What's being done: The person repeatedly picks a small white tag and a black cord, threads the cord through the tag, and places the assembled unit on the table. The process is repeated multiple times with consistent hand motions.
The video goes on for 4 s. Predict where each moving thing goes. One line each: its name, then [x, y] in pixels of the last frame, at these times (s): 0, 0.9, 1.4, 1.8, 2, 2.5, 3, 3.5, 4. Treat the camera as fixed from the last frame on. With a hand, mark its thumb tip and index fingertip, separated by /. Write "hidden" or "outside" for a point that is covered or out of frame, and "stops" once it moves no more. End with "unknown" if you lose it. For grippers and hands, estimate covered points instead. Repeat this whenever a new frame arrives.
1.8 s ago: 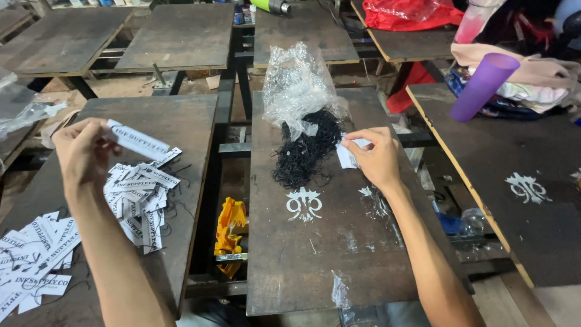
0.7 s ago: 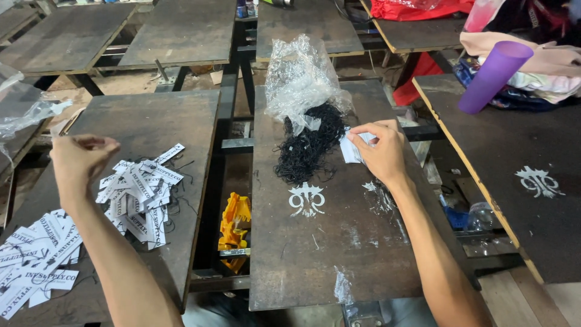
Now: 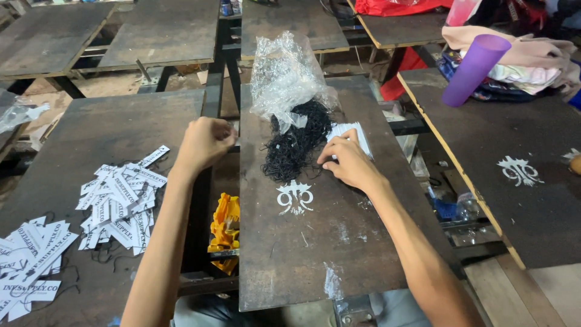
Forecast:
thin black cord: hidden [310, 152] [309, 141] [306, 136] [305, 137] [297, 148] [293, 147] [288, 138] [291, 151]
left hand: [238, 138]/[238, 133] [309, 164]/[311, 151] [297, 152]/[299, 149] [285, 146]/[288, 141] [285, 145]/[287, 142] [288, 139]/[290, 136] [281, 135]/[286, 132] [278, 131]/[283, 128] [288, 144]/[291, 141]
right hand: [324, 166]/[321, 165] [316, 151]/[316, 152] [322, 135]/[326, 136] [324, 133]/[329, 134] [323, 134]/[329, 138] [307, 161]/[309, 158] [301, 157]/[299, 155] [297, 141]/[289, 138] [299, 150]/[296, 151]

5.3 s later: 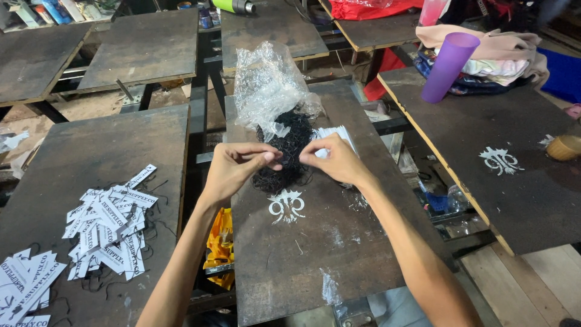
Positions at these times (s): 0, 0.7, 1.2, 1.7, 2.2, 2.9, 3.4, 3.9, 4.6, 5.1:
white printed tag: hidden hidden [348, 132] [332, 129] [307, 140] [289, 154] [286, 155] [279, 157] [294, 182] [296, 174]
thin black cord: [285, 162] [273, 153] [275, 159] [271, 161] [270, 158] [267, 158] [265, 151] [263, 148] [282, 168] [284, 162]
left hand: [275, 156]/[280, 149] [268, 157]/[270, 148] [270, 162]/[274, 151] [269, 160]/[268, 152] [269, 157]/[272, 151] [267, 157]/[273, 152] [269, 157]/[274, 148] [263, 156]/[265, 149] [282, 174]/[285, 169] [279, 168]/[280, 167]
right hand: [300, 156]/[298, 158] [346, 142]/[346, 136] [356, 136]/[353, 131] [339, 135]/[342, 119] [311, 150]/[311, 145] [295, 158]/[293, 151] [296, 160]/[291, 160] [311, 160]/[288, 154] [288, 164]/[286, 165] [293, 156]/[293, 157]

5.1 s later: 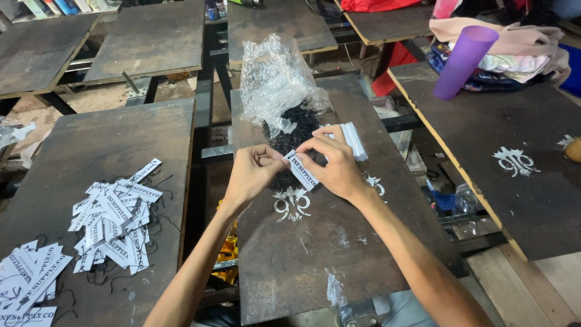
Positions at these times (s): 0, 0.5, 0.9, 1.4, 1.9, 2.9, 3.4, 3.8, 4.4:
white printed tag: [301, 171] [296, 164] [289, 157] [283, 153] [273, 143] [173, 134] [104, 183] hidden hidden
thin black cord: [290, 158] [281, 152] [273, 145] [266, 140] [256, 133] [164, 115] hidden hidden hidden
left hand: [284, 164]/[286, 163] [277, 155]/[278, 155] [271, 149]/[272, 148] [263, 142]/[266, 141] [250, 136]/[253, 134] [161, 112]/[159, 106] [110, 153]/[94, 161] [78, 190]/[74, 181] [228, 143]/[227, 139]
right hand: [299, 152]/[299, 153] [315, 136]/[317, 137] [331, 124]/[331, 123] [343, 117]/[344, 116] [344, 121]/[344, 120] [318, 145]/[316, 139] [311, 144]/[312, 140] [319, 138]/[319, 139] [313, 159]/[311, 156]

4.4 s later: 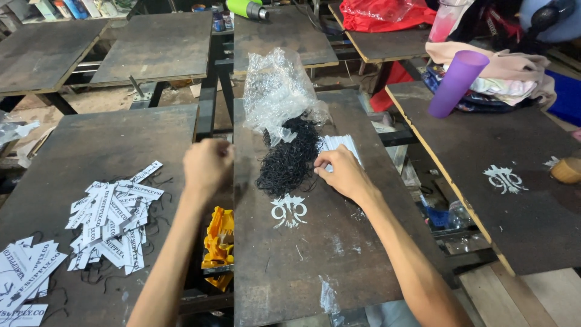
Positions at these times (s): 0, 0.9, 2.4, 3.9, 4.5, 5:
thin black cord: hidden [310, 184] [305, 162] [298, 161] [292, 170] [284, 161]
left hand: [234, 151]/[234, 147] [281, 173]/[279, 172] [291, 187]/[291, 185] [284, 163]/[288, 162] [290, 161]/[291, 155] [281, 157]/[278, 146]
right hand: [317, 171]/[315, 168] [316, 178]/[317, 178] [322, 140]/[318, 144] [315, 150]/[315, 140] [292, 182]/[300, 175] [354, 151]/[362, 149]

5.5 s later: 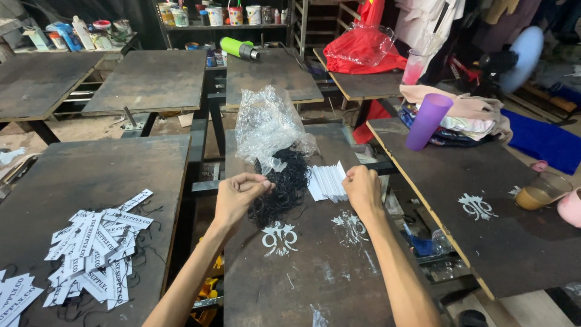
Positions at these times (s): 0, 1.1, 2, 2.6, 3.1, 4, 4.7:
white printed tag: hidden [299, 186] [285, 187] [285, 188] [286, 195] [293, 198] [291, 187]
left hand: [271, 183]/[268, 178] [271, 186]/[271, 181] [272, 185]/[273, 181] [273, 184]/[261, 175] [277, 195]/[268, 184] [274, 193]/[280, 192] [270, 186]/[272, 182]
right hand: [347, 180]/[348, 177] [305, 186]/[301, 183] [295, 189]/[292, 191] [293, 193]/[289, 193] [290, 190]/[286, 188] [296, 187]/[295, 189] [311, 172]/[311, 173]

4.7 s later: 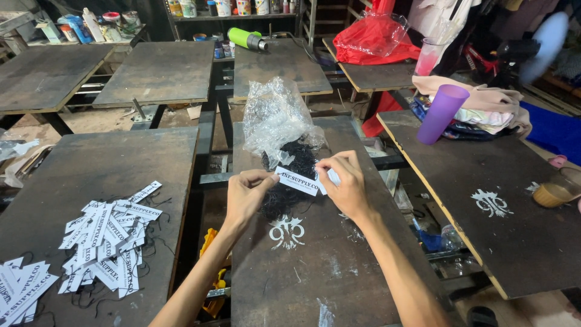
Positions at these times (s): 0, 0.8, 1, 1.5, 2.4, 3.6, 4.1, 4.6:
white printed tag: [297, 181] [286, 171] [284, 170] [280, 167] [231, 142] hidden hidden hidden
thin black cord: [281, 174] [269, 166] [268, 164] [264, 162] [215, 137] hidden hidden hidden
left hand: [275, 180]/[277, 176] [267, 170]/[267, 167] [268, 170]/[267, 166] [261, 165]/[261, 162] [212, 141]/[213, 138] [101, 190]/[108, 192] [158, 163]/[157, 166] [217, 166]/[212, 171]
right hand: [318, 166]/[318, 167] [343, 153]/[341, 154] [348, 151]/[346, 151] [352, 152]/[351, 152] [327, 167]/[326, 163] [312, 186]/[312, 185] [301, 207]/[302, 208] [288, 221]/[292, 222]

